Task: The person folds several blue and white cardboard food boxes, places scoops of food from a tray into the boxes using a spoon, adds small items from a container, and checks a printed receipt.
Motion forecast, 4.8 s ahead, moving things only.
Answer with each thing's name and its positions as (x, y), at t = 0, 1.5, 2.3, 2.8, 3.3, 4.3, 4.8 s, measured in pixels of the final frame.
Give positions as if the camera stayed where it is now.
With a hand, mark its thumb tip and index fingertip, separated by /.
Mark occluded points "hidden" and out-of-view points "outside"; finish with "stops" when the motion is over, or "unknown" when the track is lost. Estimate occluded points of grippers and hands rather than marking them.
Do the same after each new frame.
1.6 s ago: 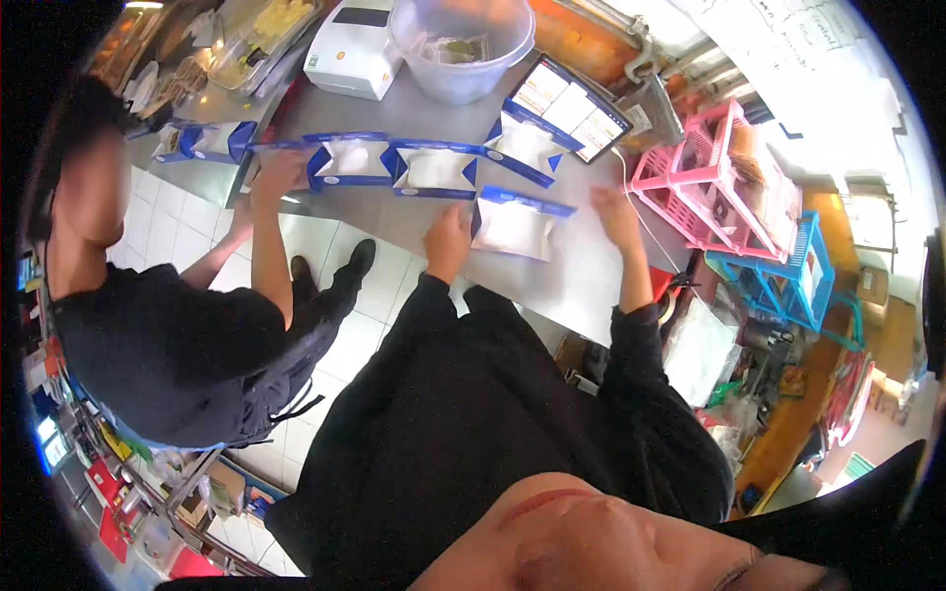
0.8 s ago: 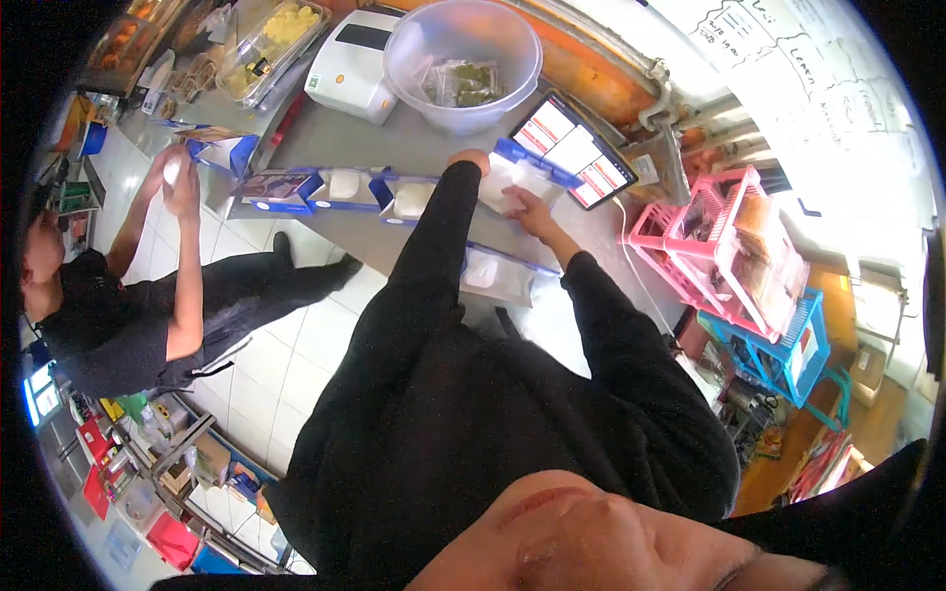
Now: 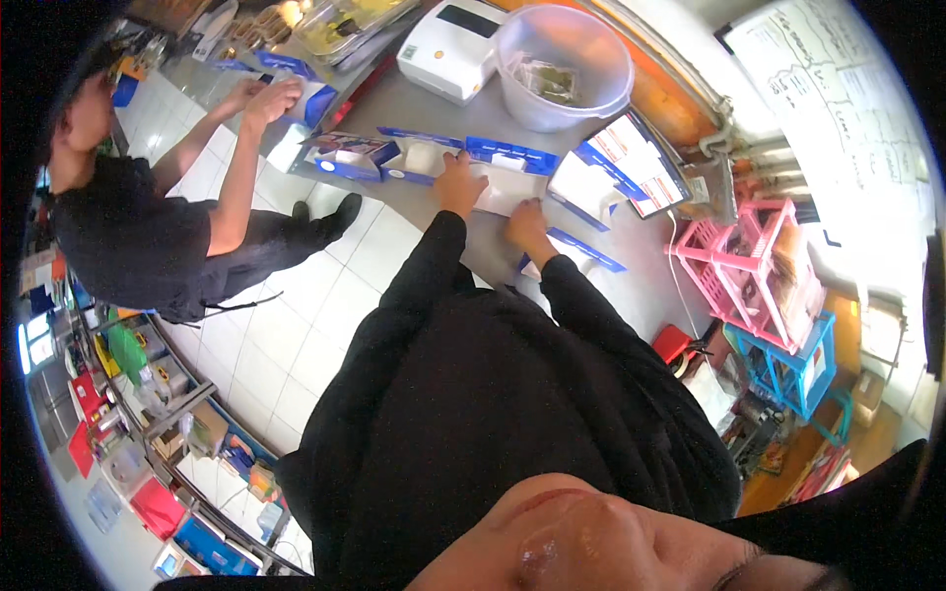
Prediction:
foil tray of scrambled egg: (352, 25) (352, 25) (352, 25) (370, 6) (393, 28) (615, 336) (623, 336)
black plastic scoop: (344, 24) (344, 24) (344, 24) (344, 24) (344, 24) (592, 323) (583, 318)
left hand: (491, 182)/(466, 153) (379, 152)/(360, 146) (348, 161)/(339, 161) (358, 238)/(351, 235) (368, 237)/(364, 238) (580, 337)/(579, 303) (583, 332)/(584, 305)
right hand: (513, 223)/(521, 206) (386, 177)/(381, 166) (367, 58)/(373, 58) (388, 6)/(405, 9) (471, 37)/(471, 29) (611, 366)/(619, 357) (597, 325)/(597, 321)

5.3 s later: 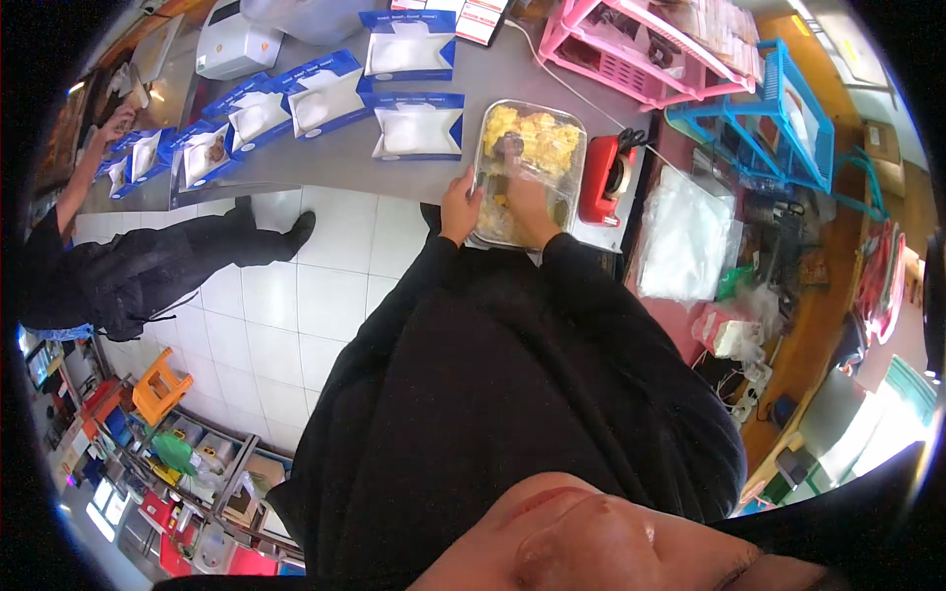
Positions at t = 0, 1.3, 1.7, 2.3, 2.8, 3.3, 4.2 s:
black plastic scoop: (511, 151) hidden (508, 207) (546, 163) (441, 33) (423, 135) (445, 129)
left hand: (482, 190)/(473, 167) (487, 241)/(463, 203) (492, 241)/(466, 203) (470, 219)/(446, 187) (383, 140)/(381, 133) (388, 150)/(383, 141) (360, 151)/(349, 144)
right hand: (513, 180)/(515, 144) (511, 225)/(500, 202) (521, 208)/(523, 218) (562, 169)/(560, 180) (447, 23)/(447, 38) (411, 124)/(416, 134) (441, 126)/(431, 126)

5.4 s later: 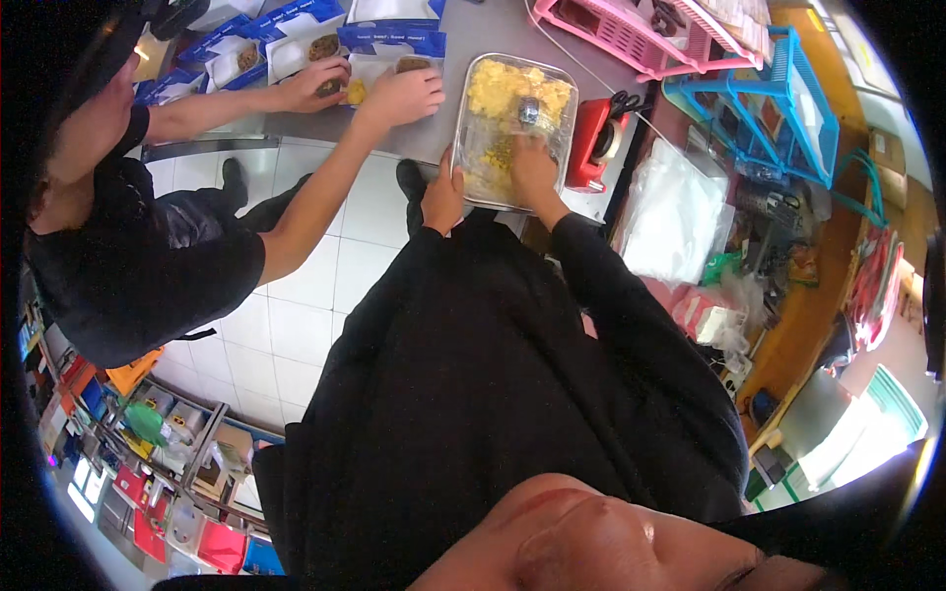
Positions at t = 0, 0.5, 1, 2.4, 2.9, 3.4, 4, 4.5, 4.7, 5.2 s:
black plastic scoop: (529, 115) (535, 106) (507, 168) (497, 162) (526, 152) outside outside outside outside outside
blue and white cardboard food box: (396, 9) (396, 9) (396, 9) (396, 9) (396, 9) (396, 9) (396, 9) (422, 9) (433, 10) (439, 1)
left hand: (460, 168)/(450, 145) (463, 167)/(453, 145) (462, 167)/(454, 149) (460, 164)/(452, 150) (439, 157)/(429, 136) (366, 123)/(360, 117) outside (383, 26)/(398, 17) (391, 37)/(415, 24) (388, 38)/(399, 23)
right hand: (520, 154)/(522, 135) (515, 128)/(544, 105) (521, 189)/(512, 154) (513, 164)/(504, 163) (544, 148)/(535, 147) outside outside outside outside outside

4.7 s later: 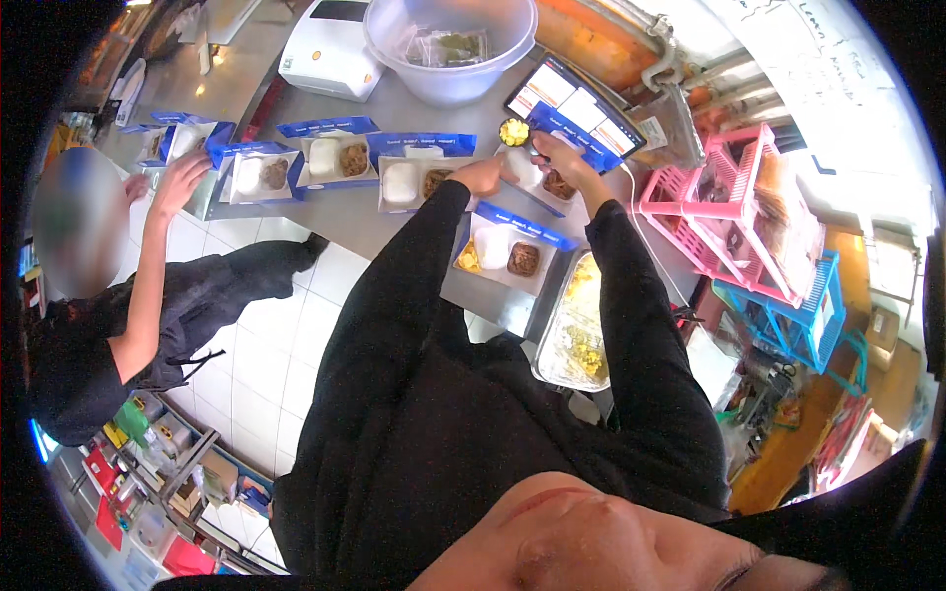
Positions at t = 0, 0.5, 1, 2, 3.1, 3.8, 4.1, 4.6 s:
foil tray of scrambled egg: (578, 321) (578, 321) (578, 321) (578, 321) (596, 325) (597, 329) (598, 318) (598, 318)
black plastic scoop: (522, 136) (527, 152) (524, 140) (545, 153) (589, 290) (565, 343) (581, 331) (512, 228)
left hand: (502, 189)/(527, 182) (504, 198)/(517, 183) (503, 181)/(506, 179) (462, 202)/(467, 198) (544, 337)/(539, 312) (544, 333)/(543, 314) (538, 332)/(535, 313) (406, 190)/(403, 185)
right hand: (544, 139)/(537, 141) (540, 161)/(537, 143) (522, 184)/(539, 126) (558, 164)/(549, 163) (588, 317)/(596, 287) (581, 344)/(569, 343) (599, 335)/(591, 330) (536, 234)/(537, 245)

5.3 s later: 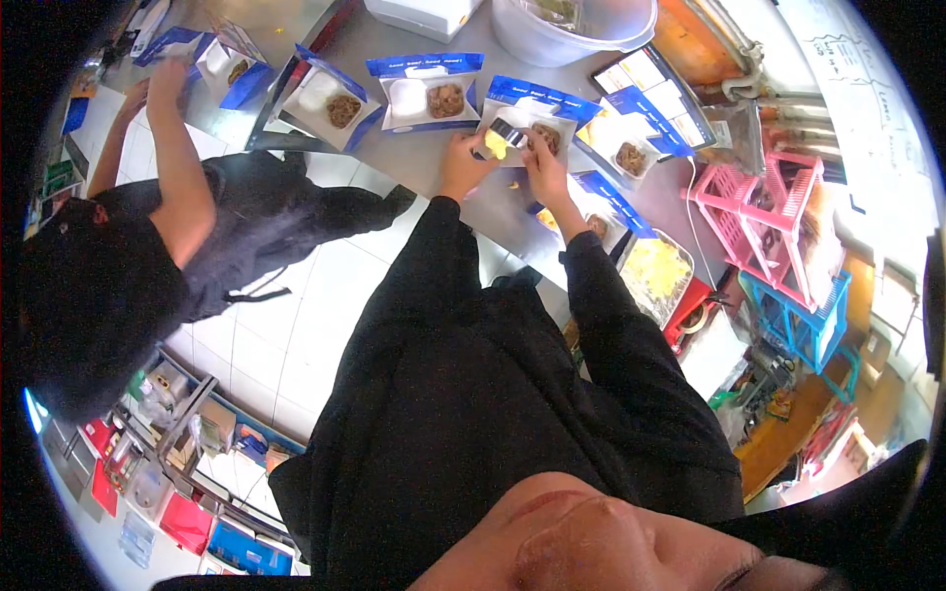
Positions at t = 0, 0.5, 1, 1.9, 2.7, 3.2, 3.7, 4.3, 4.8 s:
foil tray of scrambled egg: (655, 275) (655, 275) (655, 275) (641, 292) (644, 296) (646, 296) (649, 299) (651, 290) (651, 290)
black plastic scoop: (510, 134) (526, 135) (576, 206) (647, 259) (609, 316) (599, 311) (621, 311) (653, 302) (463, 96)
left hand: (499, 160)/(489, 133) (500, 160)/(486, 128) (528, 259)/(525, 243) (597, 304)/(593, 283) (595, 303)/(591, 284) (602, 341)/(583, 297) (605, 342)/(586, 298) (387, 194)/(379, 181) (419, 126)/(409, 117)
right hand: (528, 154)/(529, 132) (539, 146)/(538, 134) (602, 218)/(595, 225) (635, 293)/(635, 288) (626, 314)/(612, 312) (605, 335)/(609, 315) (629, 323)/(624, 332) (672, 310)/(664, 317) (488, 105)/(486, 117)

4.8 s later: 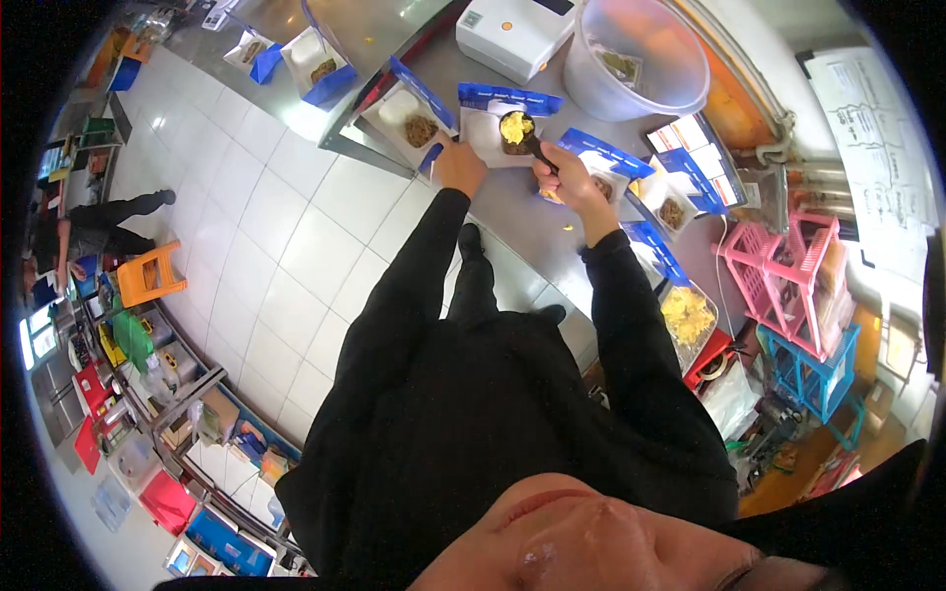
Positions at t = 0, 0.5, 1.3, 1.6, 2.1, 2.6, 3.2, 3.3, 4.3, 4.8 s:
foil tray of scrambled egg: (686, 322) (686, 322) (686, 322) (669, 333) (671, 334) (670, 335) (678, 326) stops
black plastic scoop: (525, 134) (484, 143) (660, 332) (658, 308) (647, 322) (632, 352) (666, 344) (675, 347) (425, 91) (398, 111)
left hand: (477, 158)/(467, 148) (483, 171)/(461, 130) (598, 338)/(603, 297) (624, 377)/(638, 325) (625, 379)/(631, 319) (626, 378)/(631, 318) (591, 342)/(593, 310) (561, 315)/(557, 289) (393, 139)/(393, 118) (388, 138)/(361, 113)
right hand: (546, 145)/(544, 156) (497, 163)/(502, 140) (661, 341)/(652, 338) (645, 320)/(663, 312) (642, 349)/(650, 335) (645, 356)/(640, 364) (676, 354)/(665, 355) (684, 358)/(675, 361) (441, 98)/(440, 106) (417, 124)/(410, 103)

